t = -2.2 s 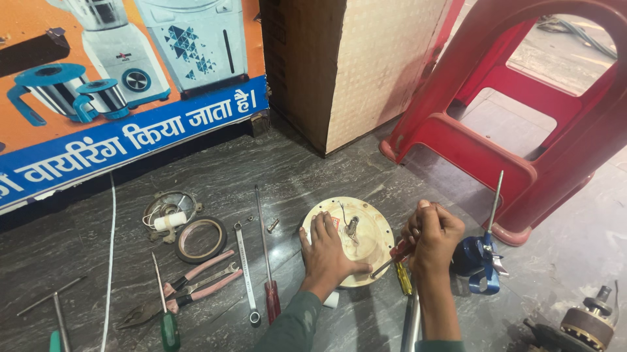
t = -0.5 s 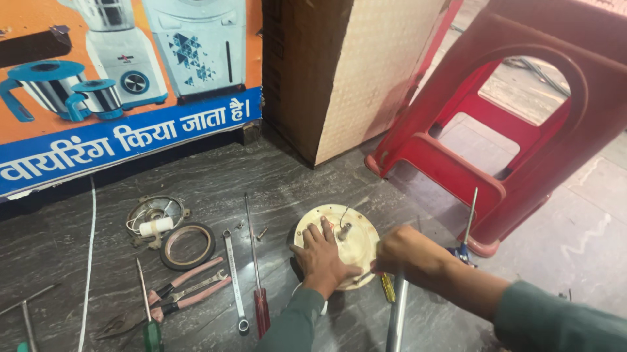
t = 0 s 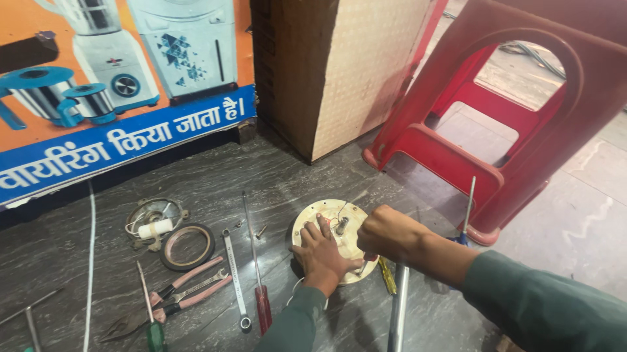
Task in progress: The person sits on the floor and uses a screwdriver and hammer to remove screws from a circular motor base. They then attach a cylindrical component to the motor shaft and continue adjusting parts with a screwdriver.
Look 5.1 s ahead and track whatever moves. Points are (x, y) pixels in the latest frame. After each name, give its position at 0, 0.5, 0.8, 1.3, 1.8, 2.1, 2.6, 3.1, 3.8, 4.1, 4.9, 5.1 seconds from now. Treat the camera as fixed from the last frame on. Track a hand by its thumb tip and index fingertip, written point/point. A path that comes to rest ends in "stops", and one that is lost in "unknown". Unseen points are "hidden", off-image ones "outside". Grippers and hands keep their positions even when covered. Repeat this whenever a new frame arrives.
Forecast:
screwdriver with thick dark red handle: (370, 257) (366, 254) (361, 258) (366, 263) (348, 262) hidden hidden hidden (361, 270) (365, 271) (399, 232) (391, 238)
left hand: (365, 266)/(316, 215) (359, 262)/(311, 213) (356, 265)/(311, 214) (359, 265)/(312, 214) (341, 243)/(320, 205) (356, 233)/(351, 206) (360, 227)/(335, 206) (354, 221)/(334, 208) (345, 226)/(335, 211) (346, 226)/(336, 212) (358, 242)/(321, 219) (349, 252)/(308, 232)
right hand: (372, 253)/(380, 246) (366, 252)/(375, 245) (364, 254)/(370, 247) (369, 265)/(381, 258) (349, 263)/(352, 236) (353, 264)/(365, 265) (384, 263)/(394, 266) (379, 269)/(392, 269) (362, 275)/(376, 261) (364, 276)/(384, 260) (415, 232)/(428, 224) (407, 227)/(416, 223)

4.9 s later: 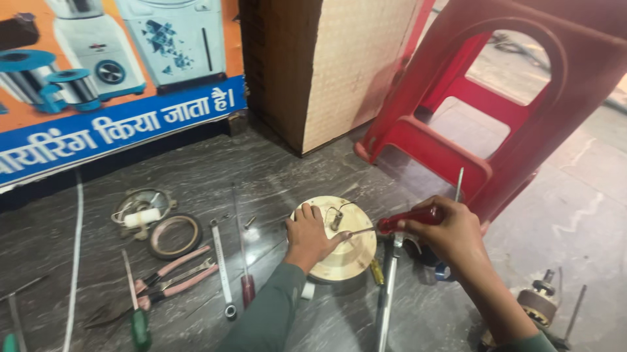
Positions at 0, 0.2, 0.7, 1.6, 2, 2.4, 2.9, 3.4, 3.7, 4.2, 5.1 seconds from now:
screwdriver with thick dark red handle: (389, 225) (381, 230) (375, 255) (371, 254) (373, 254) (356, 256) (357, 249) (367, 258) (366, 259) (366, 261) (357, 239)
left hand: (349, 235)/(313, 213) (340, 246)/(300, 226) (344, 237)/(319, 204) (343, 277)/(318, 203) (345, 275)/(317, 203) (342, 272)/(316, 204) (345, 274)/(330, 208) (353, 274)/(320, 215) (354, 274)/(318, 212) (354, 269)/(316, 212) (357, 255)/(318, 204)
right hand: (404, 225)/(418, 217) (396, 219)/(405, 216) (385, 235)/(391, 228) (375, 238)/(384, 228) (389, 216)/(387, 228) (347, 229)/(354, 241) (352, 209)/(367, 229) (375, 212)/(371, 239) (376, 208)/(372, 236) (398, 200)/(382, 223) (383, 178)/(372, 202)

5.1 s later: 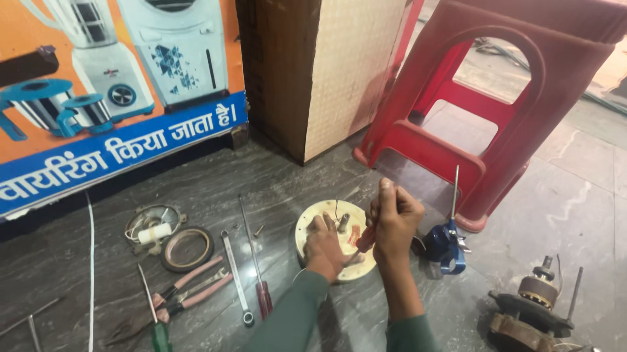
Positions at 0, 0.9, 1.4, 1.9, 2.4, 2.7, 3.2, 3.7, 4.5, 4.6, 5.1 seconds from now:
screwdriver with thick dark red handle: (365, 241) (375, 241) (373, 245) (377, 246) (377, 247) (376, 246) (373, 244) (365, 252) (365, 252) (363, 252) (370, 258)
left hand: (363, 259)/(321, 211) (360, 261)/(323, 211) (354, 269)/(328, 213) (357, 270)/(328, 214) (358, 271)/(327, 216) (358, 274)/(328, 214) (357, 273)/(330, 216) (349, 282)/(333, 212) (353, 272)/(325, 211) (352, 274)/(327, 210) (354, 279)/(328, 212)
right hand: (386, 180)/(377, 204) (385, 190)/(380, 214) (392, 193)/(384, 215) (398, 193)/(389, 213) (402, 193)/(392, 215) (398, 194)/(388, 217) (366, 209)/(378, 226) (366, 230)/(377, 240) (355, 221)/(363, 241) (354, 223)/(370, 238) (372, 223)/(384, 242)

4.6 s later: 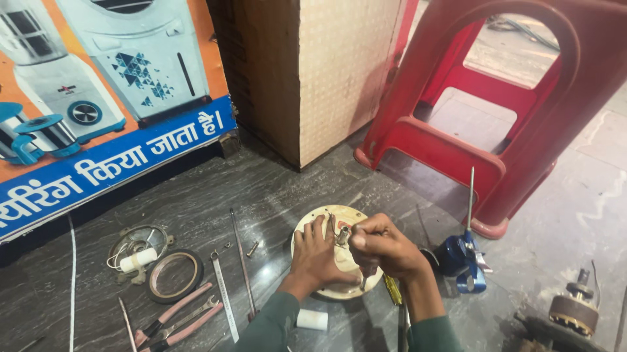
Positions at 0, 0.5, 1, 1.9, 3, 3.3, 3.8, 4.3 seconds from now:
screwdriver with thick dark red handle: (367, 266) (375, 271) (377, 272) hidden (349, 307) stops
claw hammer with steel handle: (404, 321) (404, 321) (404, 321) (404, 321) (415, 289) (414, 278) (386, 259) (383, 266)
left hand: (358, 284)/(328, 215) (360, 289)/(329, 218) (360, 289)/(325, 218) (360, 276)/(328, 214) (341, 221)/(331, 210) (339, 214)/(306, 198) (346, 219)/(307, 221) (346, 218)/(308, 219)
right hand: (355, 236)/(374, 251) (376, 235)/(390, 255) (388, 228)/(391, 251) (367, 216)/(359, 234) (402, 295)/(420, 284) (400, 277)/(401, 279) (387, 291)/(390, 274) (384, 292)/(391, 267)

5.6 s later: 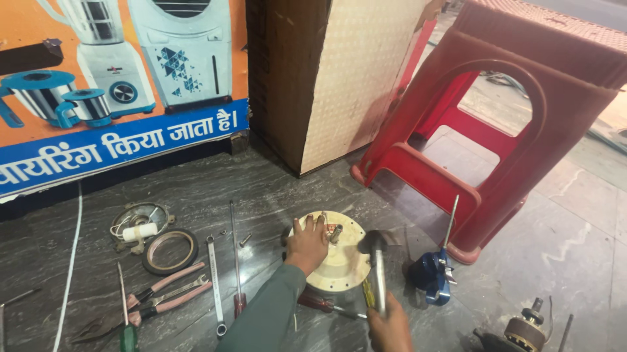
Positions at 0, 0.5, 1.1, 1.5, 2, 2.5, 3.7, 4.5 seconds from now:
claw hammer with steel handle: (379, 279) (395, 290) (401, 290) (397, 289) (395, 273) stops
left hand: (327, 231)/(322, 212) (325, 222)/(315, 212) (321, 219)/(297, 219) (318, 219)/(294, 220) (322, 220)/(298, 220) stops
right hand: (370, 306)/(375, 290) (368, 294)/(381, 306) (374, 301)/(377, 307) (373, 298)/(379, 302) (330, 240)/(328, 229) (327, 241)/(338, 230) (330, 242)/(339, 235) (334, 259)/(337, 231)

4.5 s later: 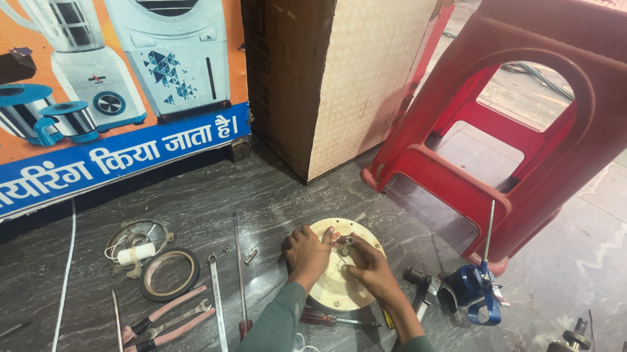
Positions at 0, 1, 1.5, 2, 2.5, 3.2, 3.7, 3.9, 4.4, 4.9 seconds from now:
cream circular fan motor housing: (339, 264) (330, 256) (334, 248) (334, 248) (335, 249) stops
blue oil can with long spout: (473, 289) (484, 277) (402, 332) (404, 328) (407, 331) (406, 328) (406, 330) (406, 330) (430, 296) (417, 253)
left hand: (333, 229)/(306, 231) (341, 254)/(320, 224) (353, 278)/(328, 215) (342, 277)/(337, 218) (339, 278)/(338, 219) (339, 279)/(335, 220) (339, 281)/(338, 220) (339, 281)/(338, 219) (338, 283)/(339, 220) (336, 287)/(339, 223)
right hand: (345, 269)/(348, 238) (509, 269)/(481, 270) (410, 287)/(407, 314) (413, 288)/(412, 313) (422, 294)/(410, 305) (417, 295)/(413, 313) (414, 299)/(413, 315) (417, 298)/(412, 309) (454, 280)/(438, 290) (430, 244)/(414, 243)

